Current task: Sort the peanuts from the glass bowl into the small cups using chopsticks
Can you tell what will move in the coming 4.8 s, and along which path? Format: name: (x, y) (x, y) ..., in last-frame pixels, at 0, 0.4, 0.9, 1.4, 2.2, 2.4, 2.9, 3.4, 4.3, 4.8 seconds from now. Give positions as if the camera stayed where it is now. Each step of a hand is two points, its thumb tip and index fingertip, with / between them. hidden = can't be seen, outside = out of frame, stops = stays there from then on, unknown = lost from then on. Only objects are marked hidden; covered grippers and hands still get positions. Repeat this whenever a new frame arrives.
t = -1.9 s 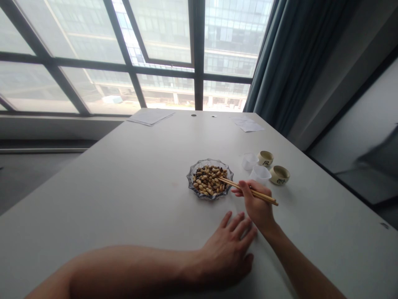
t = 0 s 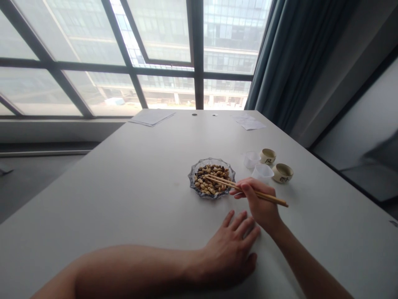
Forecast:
pair of wooden chopsticks: (247, 190) (238, 186) (241, 183) (238, 183) (237, 184) (233, 185) (229, 188) (235, 185) (344, 190) (238, 181)
left hand: (260, 258)/(262, 230) (260, 259)/(261, 231) (259, 260)/(261, 230) (260, 259)/(261, 229) (260, 259)/(261, 232) (259, 259)/(260, 234) (259, 259)/(258, 235) (259, 259)/(259, 235) (244, 249)/(260, 230) (259, 257)/(259, 230)
right hand: (241, 183)/(236, 189) (234, 178)/(229, 184) (238, 175)/(232, 180) (233, 177)/(231, 182) (231, 178)/(229, 181) (228, 180)/(225, 183) (223, 184)/(220, 189) (230, 179)/(226, 182) (338, 176)/(332, 182) (224, 175)/(226, 188)

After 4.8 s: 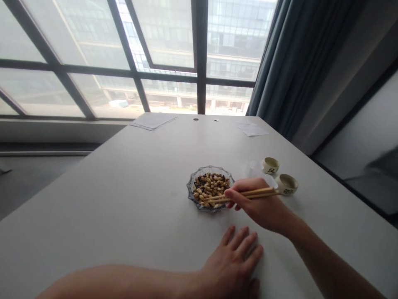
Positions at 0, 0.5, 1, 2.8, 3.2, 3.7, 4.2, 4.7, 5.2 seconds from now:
pair of wooden chopsticks: (241, 196) (255, 179) (249, 183) (332, 156) (317, 152) (248, 183) (246, 183) (242, 184) (242, 182)
left hand: (263, 283)/(263, 249) (255, 262)/(261, 250) (256, 260)/(262, 248) (255, 261)/(260, 247) (254, 267)/(260, 247) (255, 262)/(260, 249) (255, 260)/(261, 248) stops
right hand: (226, 188)/(228, 203) (233, 177)/(237, 188) (229, 182)/(237, 195) (305, 150)/(308, 159) (296, 145)/(300, 154) (228, 182)/(237, 196) (226, 184)/(232, 194) (224, 185)/(230, 194) (223, 179)/(233, 196)

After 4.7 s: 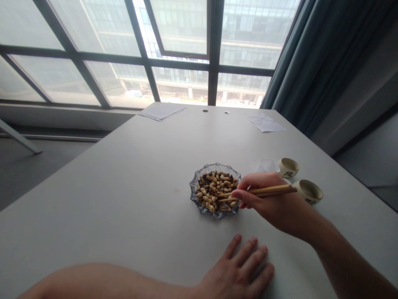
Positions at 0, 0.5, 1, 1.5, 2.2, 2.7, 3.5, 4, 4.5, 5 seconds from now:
pair of wooden chopsticks: (256, 194) (256, 192) (392, 171) (348, 161) (271, 186) (272, 186) (268, 187) (267, 182) (257, 185) (258, 185)
left hand: (263, 280)/(271, 267) (263, 279)/(270, 266) outside/(270, 266) outside/(270, 266) (268, 297)/(270, 268) (264, 286)/(270, 268) (264, 284)/(271, 268) stops
right hand: (233, 193)/(239, 204) (232, 186)/(242, 206) (368, 152)/(376, 160) (321, 154)/(326, 161) (244, 180)/(252, 197) (244, 183)/(249, 196) (243, 183)/(249, 196) (244, 179)/(247, 190) (237, 183)/(241, 194) (237, 180)/(239, 192)

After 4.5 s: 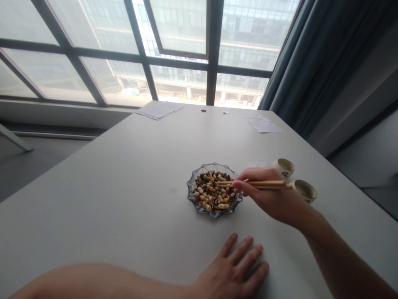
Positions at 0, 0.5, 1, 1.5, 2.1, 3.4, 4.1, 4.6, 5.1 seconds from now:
right hand: (234, 183)/(238, 194) (234, 180)/(236, 192) (227, 184)/(230, 191) (228, 180)/(236, 196) (230, 179)/(237, 191) (228, 179)/(238, 193) (238, 174)/(244, 190) (231, 176)/(236, 190) (230, 178)/(236, 190)

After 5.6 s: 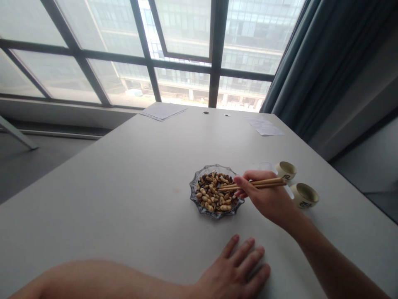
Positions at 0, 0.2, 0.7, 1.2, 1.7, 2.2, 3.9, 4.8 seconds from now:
pair of wooden chopsticks: (252, 185) (258, 184) (376, 171) (371, 159) (263, 188) (262, 181) (259, 178) (253, 179)
left hand: (260, 282)/(267, 268) (260, 283)/(267, 268) (261, 298)/(266, 266) outside/(267, 267) (260, 285)/(267, 269) (261, 281)/(267, 267) stops
right hand: (233, 178)/(239, 193) (237, 175)/(243, 191) (340, 162)/(351, 171) (332, 142)/(333, 158) (245, 188)/(247, 198) (248, 178)/(249, 190) (245, 171)/(243, 181) (241, 170)/(240, 185)

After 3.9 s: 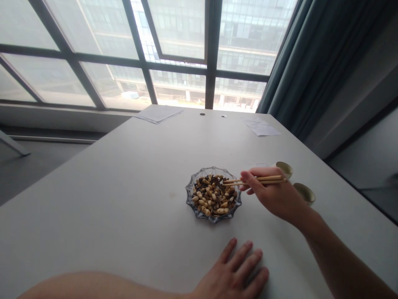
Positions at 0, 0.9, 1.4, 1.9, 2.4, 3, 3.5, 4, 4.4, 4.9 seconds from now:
pair of wooden chopsticks: (254, 181) (248, 182) (295, 172) (355, 159) (254, 181) (243, 182) (265, 178) (371, 175) (354, 160) (244, 184)
left hand: (259, 285)/(265, 271) (259, 286)/(265, 272) (256, 291)/(264, 271) outside/(265, 271) (259, 290)/(265, 271) (258, 289)/(265, 272) (258, 289)/(265, 272) outside/(265, 271) outside/(265, 270) (259, 294)/(265, 272)

